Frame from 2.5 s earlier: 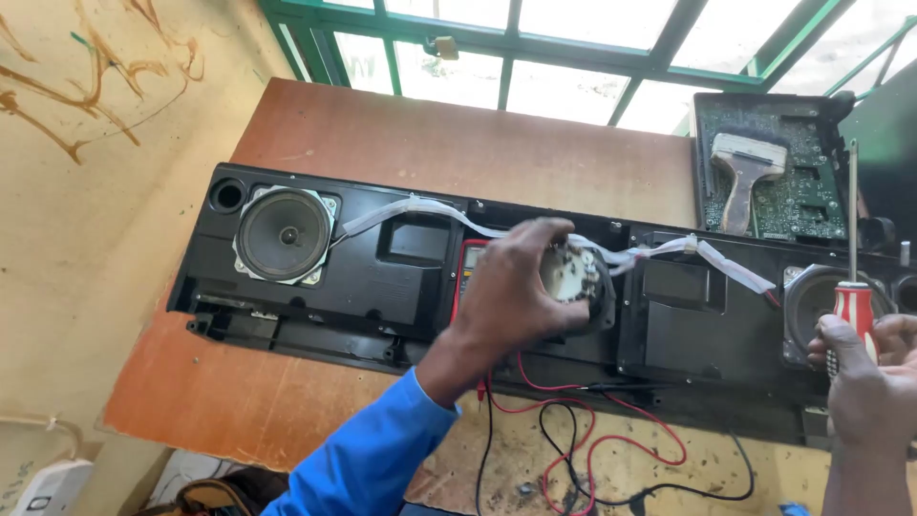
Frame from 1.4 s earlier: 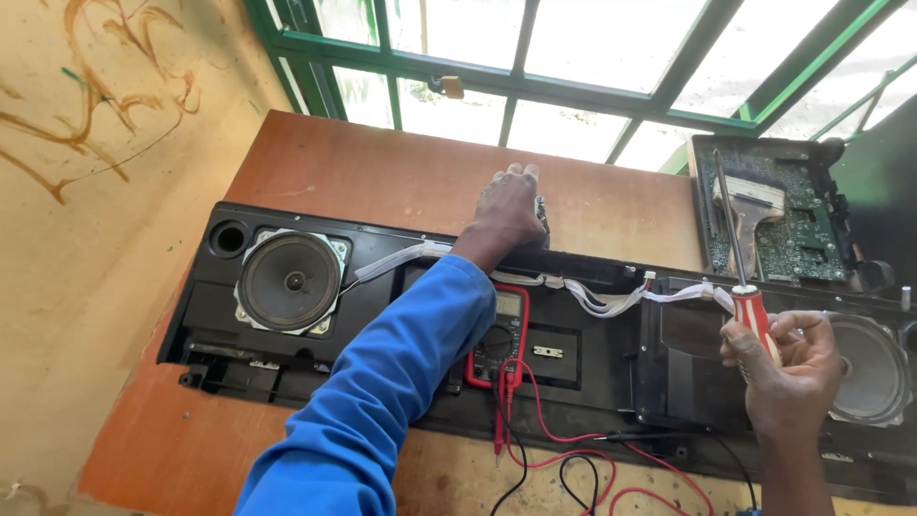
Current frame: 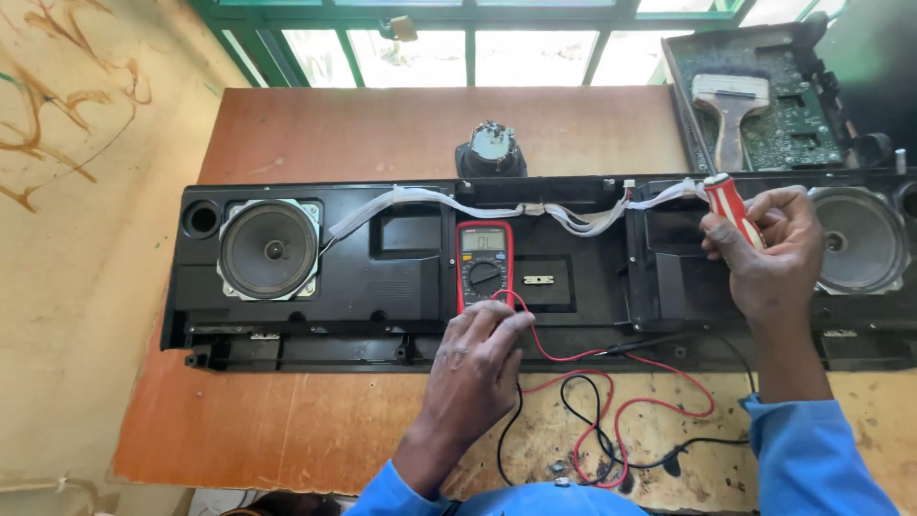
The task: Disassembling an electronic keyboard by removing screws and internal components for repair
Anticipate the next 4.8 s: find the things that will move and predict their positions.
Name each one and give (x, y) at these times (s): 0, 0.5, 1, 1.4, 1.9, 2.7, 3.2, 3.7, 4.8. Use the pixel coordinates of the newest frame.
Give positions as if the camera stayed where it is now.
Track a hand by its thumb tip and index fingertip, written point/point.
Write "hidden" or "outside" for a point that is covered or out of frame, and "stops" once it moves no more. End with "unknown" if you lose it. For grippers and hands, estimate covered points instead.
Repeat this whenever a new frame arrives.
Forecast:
red and white screwdriver: (719, 186) (717, 183) (714, 183) (710, 184) (676, 206) (659, 270) (649, 272) (633, 267) (571, 241)
red multimeter: (484, 268) (485, 266) (485, 258) (501, 325) (482, 363) (487, 376) stops
left hand: (514, 350)/(531, 318) (517, 328)/(505, 285) (509, 313)/(517, 283) (514, 389)/(532, 379) (487, 385)/(486, 380) (526, 276)/(526, 275) (519, 276)/(539, 277) (528, 276)/(551, 270) (521, 280)/(540, 276)
right hand: (709, 216)/(754, 217) (708, 216)/(754, 216) (704, 215)/(748, 206) (699, 216)/(734, 202) (689, 244)/(714, 216) (686, 286)/(745, 246) (663, 284)/(722, 243) (647, 285)/(698, 236) (572, 266)/(579, 235)

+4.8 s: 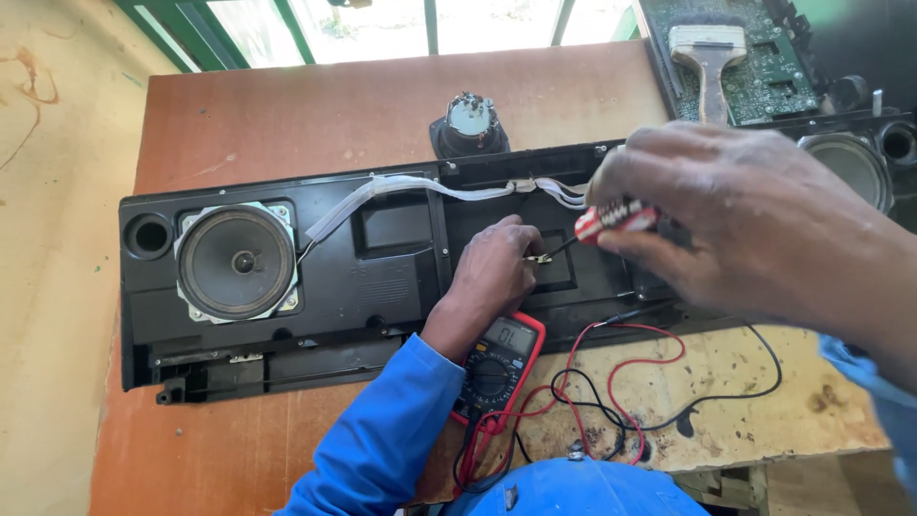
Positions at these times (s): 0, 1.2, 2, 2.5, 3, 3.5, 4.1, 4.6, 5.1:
red and white screwdriver: (595, 224) (607, 225) (614, 209) (609, 213) (607, 217) (608, 217) (613, 212) (608, 223) (615, 210)
right hand: (600, 251)/(602, 215) (643, 235)/(623, 230) (607, 185)/(701, 159) (608, 193)/(670, 146) (610, 214)/(640, 173) (626, 230)/(619, 191) (628, 236)/(628, 158) (657, 235)/(613, 204) (625, 183)/(677, 112)

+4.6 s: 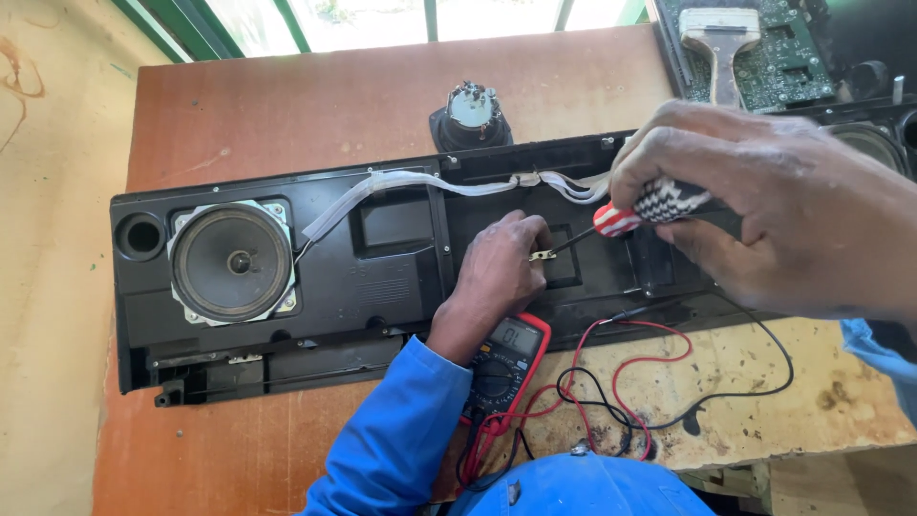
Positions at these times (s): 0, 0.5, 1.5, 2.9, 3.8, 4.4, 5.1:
red and white screwdriver: (616, 219) (623, 205) (612, 211) (601, 216) (604, 208) (614, 214) (639, 224)
right hand: (668, 232)/(621, 200) (635, 177)/(691, 100) (652, 188)/(650, 127) (616, 212)/(641, 161) (635, 195)/(653, 148) (608, 180)/(681, 159) (647, 204)/(703, 176)

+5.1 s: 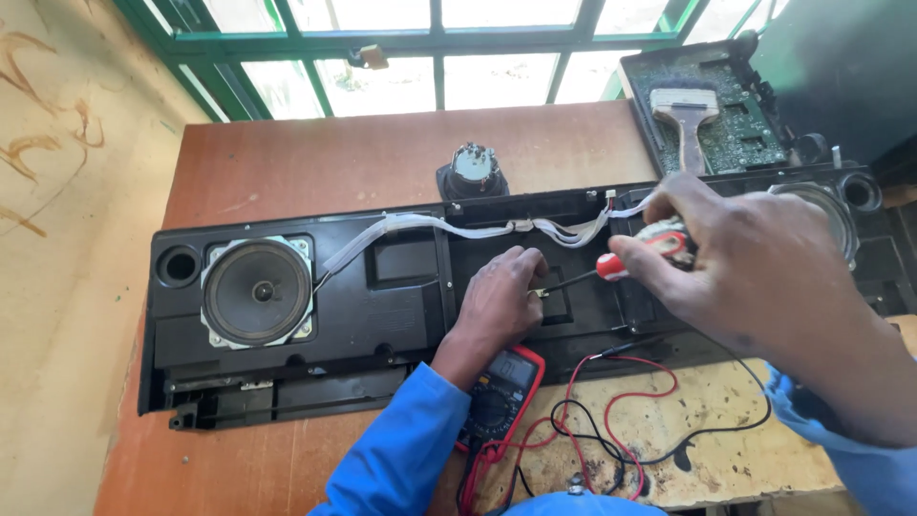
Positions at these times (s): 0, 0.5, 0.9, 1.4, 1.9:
red and white screwdriver: (613, 267) (774, 228) (712, 296) (735, 289) (764, 242)
small speaker with screws on its magnet: (471, 173) (494, 177) (497, 175) (528, 136) (562, 264)
left hand: (526, 295)/(540, 280) (525, 169)/(492, 127) (499, 178)/(489, 165) (525, 146)/(516, 120) (551, 277)/(550, 248)
right hand: (618, 249)/(663, 228) (824, 285)/(842, 245) (775, 353)/(730, 325) (724, 328)/(714, 314) (737, 260)/(736, 264)

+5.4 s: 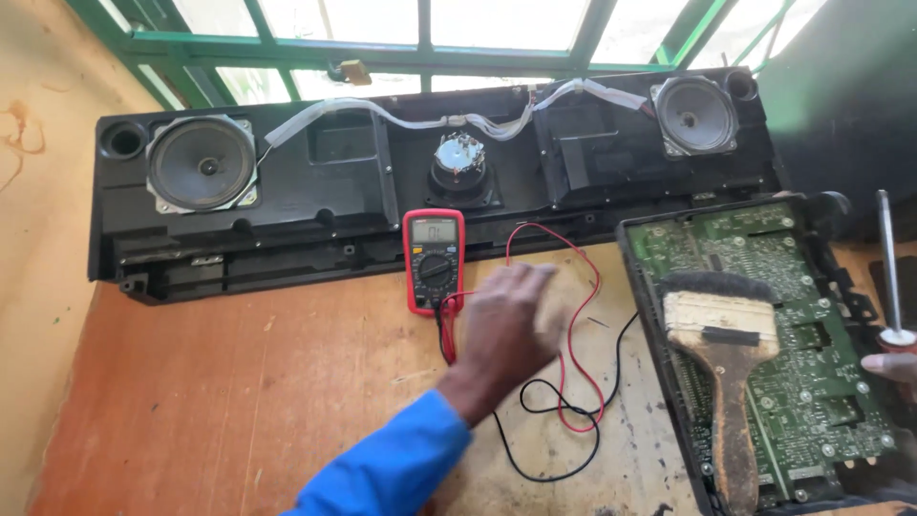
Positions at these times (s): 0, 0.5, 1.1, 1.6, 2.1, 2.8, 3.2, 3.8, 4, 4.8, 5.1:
red and white screwdriver: hidden hidden (850, 352) (704, 306) (653, 301) (623, 290) (620, 290) (641, 296) (635, 293) (746, 191) (747, 132)
red multimeter: (434, 261) (434, 261) (434, 261) (434, 261) (434, 259) (372, 297) (375, 280) (369, 286) (367, 281) (323, 96) (324, 103)
red and black test leads: (562, 380) (567, 363) (504, 339) (368, 353) (417, 476) (417, 476) (417, 476) (392, 420) (384, 412) (290, 208) (291, 217)
green circuit board in black tray: hidden hidden (732, 379) (635, 359) (603, 373) (581, 370) (580, 369) (587, 371) (585, 370) (606, 207) (625, 103)
left hand: (562, 318)/(560, 273) (606, 302)/(608, 279) (482, 269)/(497, 273) (391, 286)/(322, 254) (474, 280)/(377, 224) (404, 331)/(314, 264) (409, 306)/(329, 248) (401, 314)/(340, 255) (405, 311)/(344, 247) (355, 129)/(332, 58) (356, 135)/(303, 68)

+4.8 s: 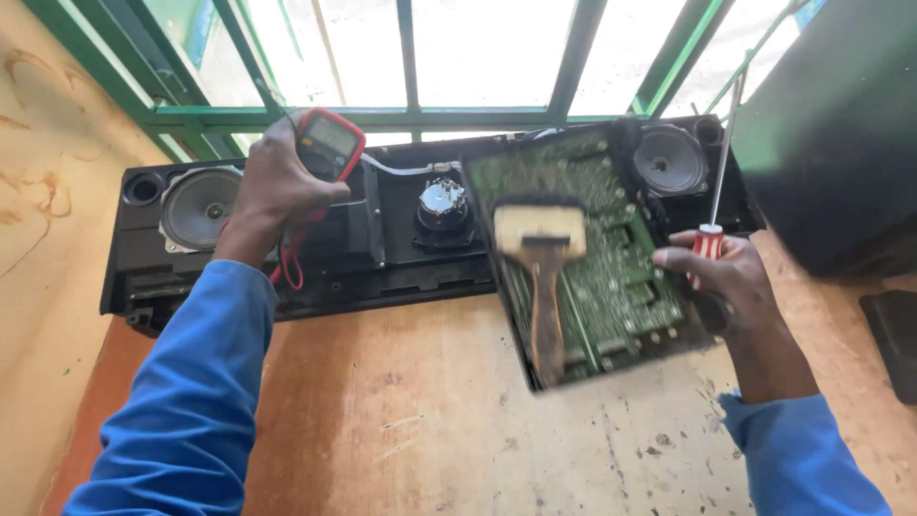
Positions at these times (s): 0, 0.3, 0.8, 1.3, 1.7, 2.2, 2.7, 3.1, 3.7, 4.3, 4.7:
red and white screwdriver: (709, 234) (708, 180) (665, 178) (652, 171) (635, 135) (619, 157) (687, 258) (744, 297) (821, 320) stops
red multimeter: (321, 161) (323, 165) (318, 180) stops
green circuit board in black tray: (585, 251) (597, 154) (566, 163) (548, 177) (522, 139) (517, 160) (526, 153) stops
left hand: (348, 188)/(328, 128) (351, 192)/(305, 136) (345, 221)/(267, 157) (514, 286)/(478, 229) (502, 256)/(466, 212) (503, 267)/(472, 226) (525, 275)/(494, 235) (823, 147)/(760, 121) outside outside (731, 197)/(746, 142)
right hand: (656, 255)/(668, 242) (653, 181)/(690, 198) (616, 176)/(632, 186) (608, 176)/(631, 196) (582, 142)/(597, 146) (595, 148)/(603, 168) (673, 247)/(666, 256) (730, 305)/(737, 290) outside outside outside

